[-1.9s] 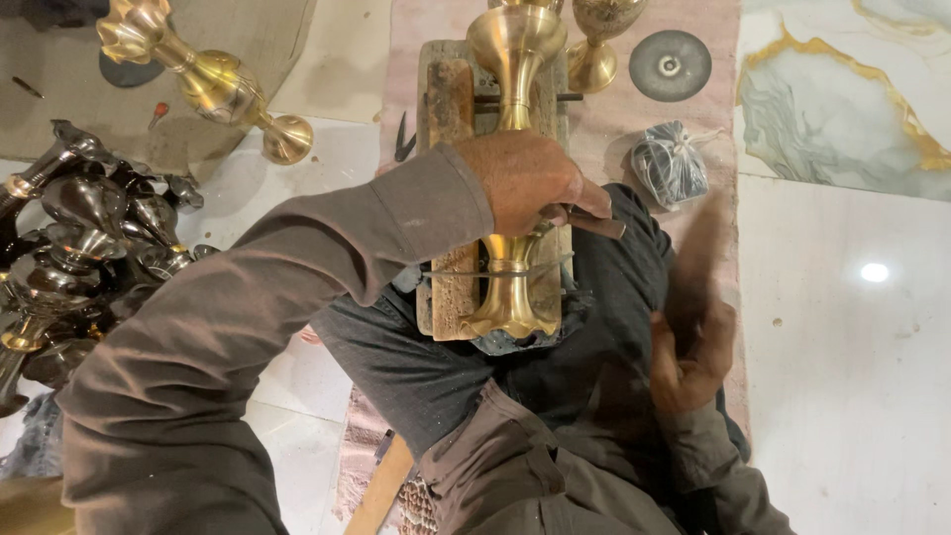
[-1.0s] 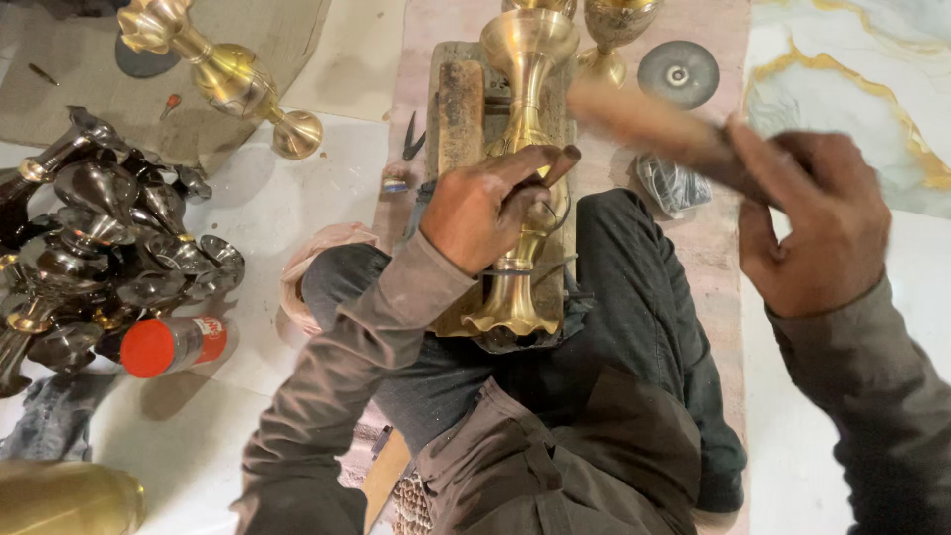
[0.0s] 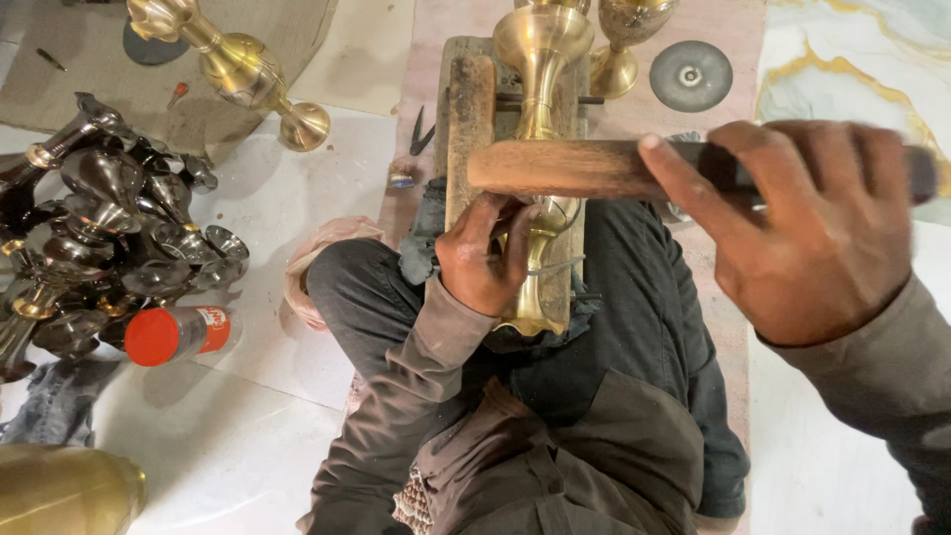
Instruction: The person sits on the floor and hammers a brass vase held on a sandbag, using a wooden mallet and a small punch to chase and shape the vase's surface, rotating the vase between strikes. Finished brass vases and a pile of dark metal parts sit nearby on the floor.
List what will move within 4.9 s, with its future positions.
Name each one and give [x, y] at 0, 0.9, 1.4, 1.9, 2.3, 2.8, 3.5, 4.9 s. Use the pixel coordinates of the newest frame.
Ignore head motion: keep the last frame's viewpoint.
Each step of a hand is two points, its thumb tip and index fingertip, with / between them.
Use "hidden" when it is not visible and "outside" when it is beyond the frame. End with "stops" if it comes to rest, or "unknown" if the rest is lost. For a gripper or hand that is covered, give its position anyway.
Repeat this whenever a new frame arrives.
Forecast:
wooden mallet stick: [691, 171] [671, 181] [706, 102] [691, 127] [678, 162] [622, 244] [604, 246] [706, 238]
small metal punch: [508, 215] [548, 159] [554, 167] [559, 166] [553, 166] hidden hidden [564, 183]
left hand: [525, 211]/[520, 188] [548, 186]/[553, 123] [552, 191]/[562, 134] [548, 190]/[557, 134] [543, 183]/[552, 135] outside/[623, 512] outside [570, 218]/[579, 194]
right hand: [735, 187]/[657, 154] [730, 224]/[693, 161] [765, 171]/[754, 89] [738, 181]/[728, 110] [762, 228]/[737, 155] [630, 300]/[645, 244] [598, 308]/[623, 258] [635, 309]/[640, 286]

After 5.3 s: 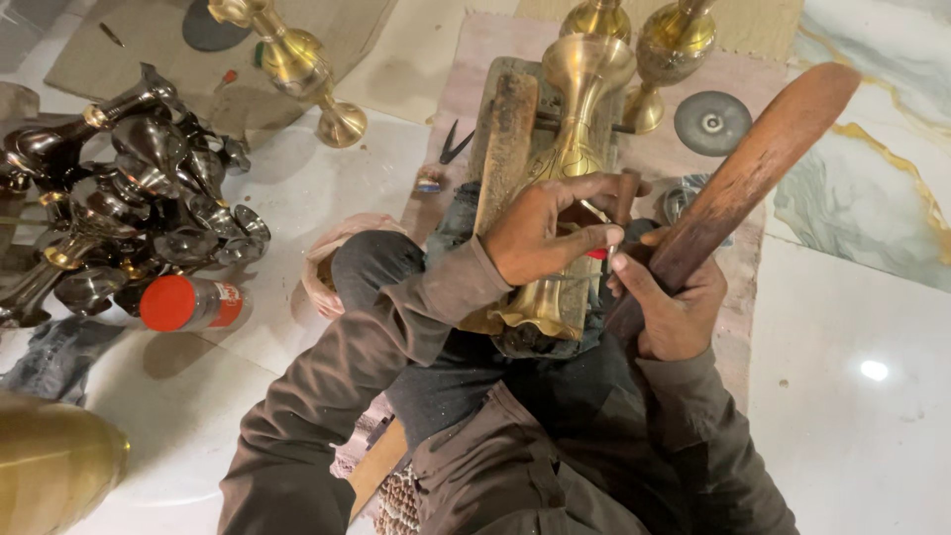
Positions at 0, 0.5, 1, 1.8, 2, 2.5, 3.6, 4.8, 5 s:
wooden mallet stick: [728, 198] [712, 181] [661, 252] [714, 231] [709, 228] [715, 241] [769, 287] [738, 316] [723, 317]
small metal punch: [624, 204] [613, 152] [619, 202] [630, 205] [630, 202] [631, 210] [631, 232] [623, 245] [619, 247]
left hand: [616, 236]/[633, 202] [608, 187]/[620, 129] [599, 218]/[639, 175] [599, 218]/[652, 186] [605, 216]/[652, 178] [594, 215]/[617, 198] [593, 229]/[668, 216] [591, 232]/[630, 231] [589, 236]/[644, 233]
right hand: [621, 259]/[641, 244] [638, 249]/[659, 231] [664, 307]/[691, 254] [719, 292]/[751, 234] [717, 301]/[749, 235] [716, 301]/[758, 242] [691, 314]/[744, 282] [668, 323]/[730, 301] [669, 324]/[725, 309]

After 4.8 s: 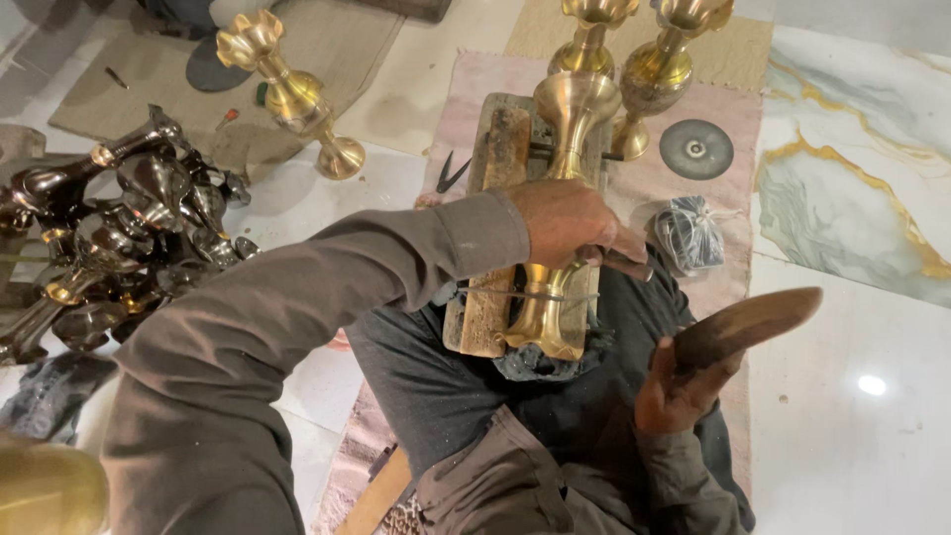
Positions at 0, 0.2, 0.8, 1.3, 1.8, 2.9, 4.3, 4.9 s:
wooden mallet stick: [736, 330] [721, 332] [673, 321] [640, 307] [681, 296] [665, 326] [685, 329] [685, 266]
small metal punch: [621, 265] [617, 267] [613, 271] [621, 257] [631, 266] [623, 280] [614, 271] [608, 240]
left hand: [590, 254]/[627, 251] [588, 258]/[640, 253] [579, 260]/[632, 268] [596, 258]/[652, 244] [598, 258]/[646, 260] [596, 270]/[632, 281] [593, 260]/[634, 268] [587, 247]/[627, 224]
right hand: [669, 340]/[727, 316] [670, 341]/[722, 324] [655, 350]/[706, 329] [637, 345]/[660, 295] [654, 342]/[699, 302] [646, 314]/[688, 310] [656, 319]/[709, 312] [697, 316]/[725, 274]

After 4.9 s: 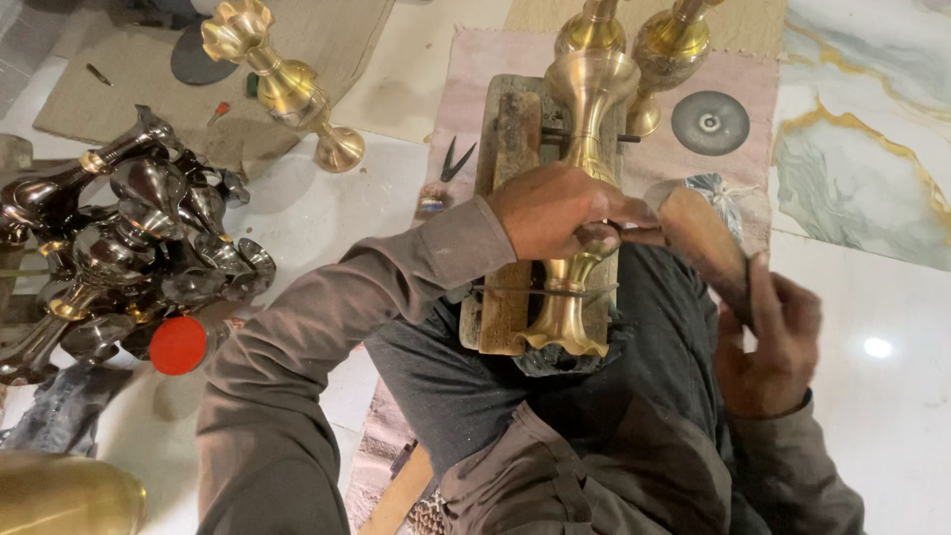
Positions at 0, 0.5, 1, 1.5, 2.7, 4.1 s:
wooden mallet stick: [716, 260] [745, 268] [793, 274] [712, 269] [751, 305] [698, 294]
small metal punch: [633, 235] [627, 226] [624, 236] [617, 242] [609, 251] [590, 256]
left hand: [611, 242]/[654, 217] [607, 234]/[642, 201] [606, 237]/[641, 212] [598, 246]/[634, 227] [583, 254]/[628, 232] [570, 257]/[615, 243]
right hand: [729, 311]/[762, 268] [750, 317]/[788, 264] [747, 305]/[813, 262] [731, 316]/[757, 282] [736, 318]/[778, 285] [732, 327]/[744, 291]

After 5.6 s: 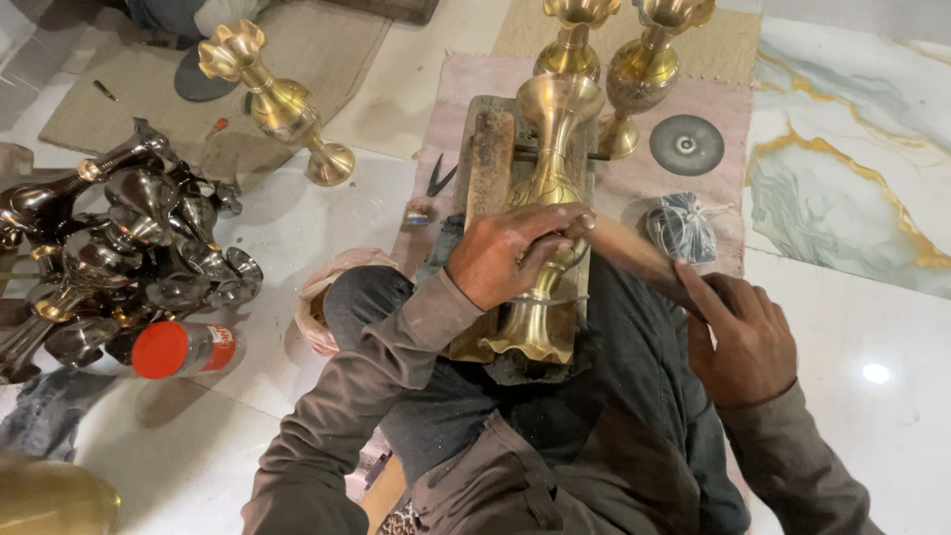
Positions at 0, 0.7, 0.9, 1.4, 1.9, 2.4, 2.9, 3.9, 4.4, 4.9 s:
wooden mallet stick: [657, 270] [680, 235] [685, 221] [710, 231] [674, 246] [706, 272] [737, 336] [719, 317] [739, 259] [661, 245]
small metal punch: [565, 232] [552, 239] [555, 240] [574, 238] [567, 251] [604, 249] [616, 265] [616, 260] [586, 245] [550, 252]
left hand: [562, 244]/[580, 207] [561, 247]/[567, 215] [564, 247]/[570, 219] [571, 246]/[586, 214] [565, 250]/[580, 225] [563, 253]/[623, 226] [578, 248]/[642, 252] [575, 248]/[603, 246] [557, 271]/[601, 230] [545, 259]/[579, 220]
right hand: [697, 315]/[685, 263] [739, 289]/[721, 227] [745, 280]/[722, 216] [750, 288]/[761, 229] [741, 284]/[719, 239] [729, 321]/[749, 274] [687, 360]/[724, 335] [693, 342]/[737, 308] [734, 295]/[779, 259] [724, 285]/[714, 235]

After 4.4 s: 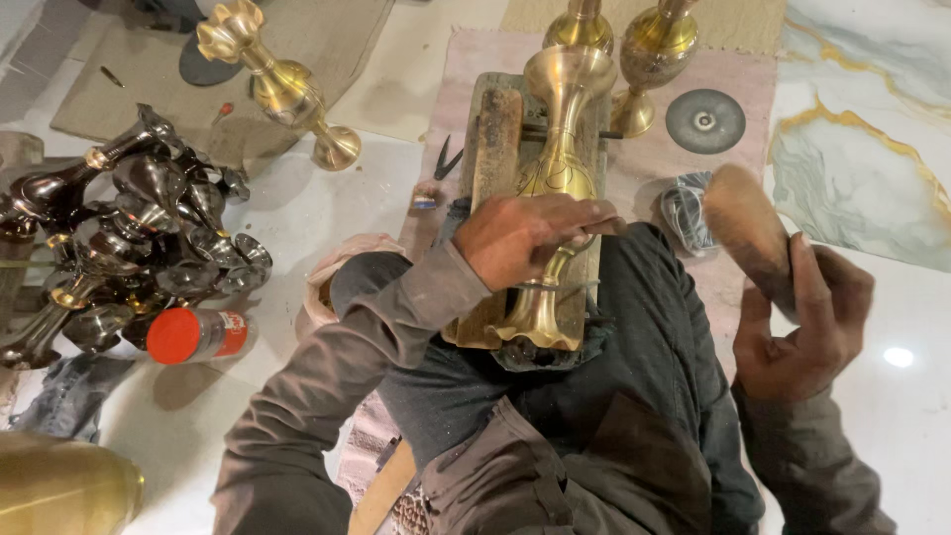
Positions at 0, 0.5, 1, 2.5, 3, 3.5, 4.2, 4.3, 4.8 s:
wooden mallet stick: [758, 242] [673, 228] [705, 241] [680, 235] [726, 213] [739, 224] [692, 252] [691, 244] [703, 213]
small metal punch: [594, 229] [557, 236] [554, 208] [573, 218] [581, 233] [584, 237] [561, 249] [568, 241] [572, 240]
left hand: [563, 256]/[610, 212] [551, 243]/[587, 202] [557, 226]/[559, 180] [575, 233]/[588, 190] [566, 239]/[598, 203] [557, 252]/[592, 218] [556, 255]/[585, 227] [566, 246]/[584, 225] [570, 244]/[585, 213]
right hand: [751, 281]/[801, 242] [741, 270]/[731, 216] [743, 274]/[706, 219] [732, 277]/[702, 226] [757, 270]/[764, 204] [756, 267]/[763, 214] [762, 284]/[759, 238] [758, 292]/[733, 242] [751, 270]/[737, 212]

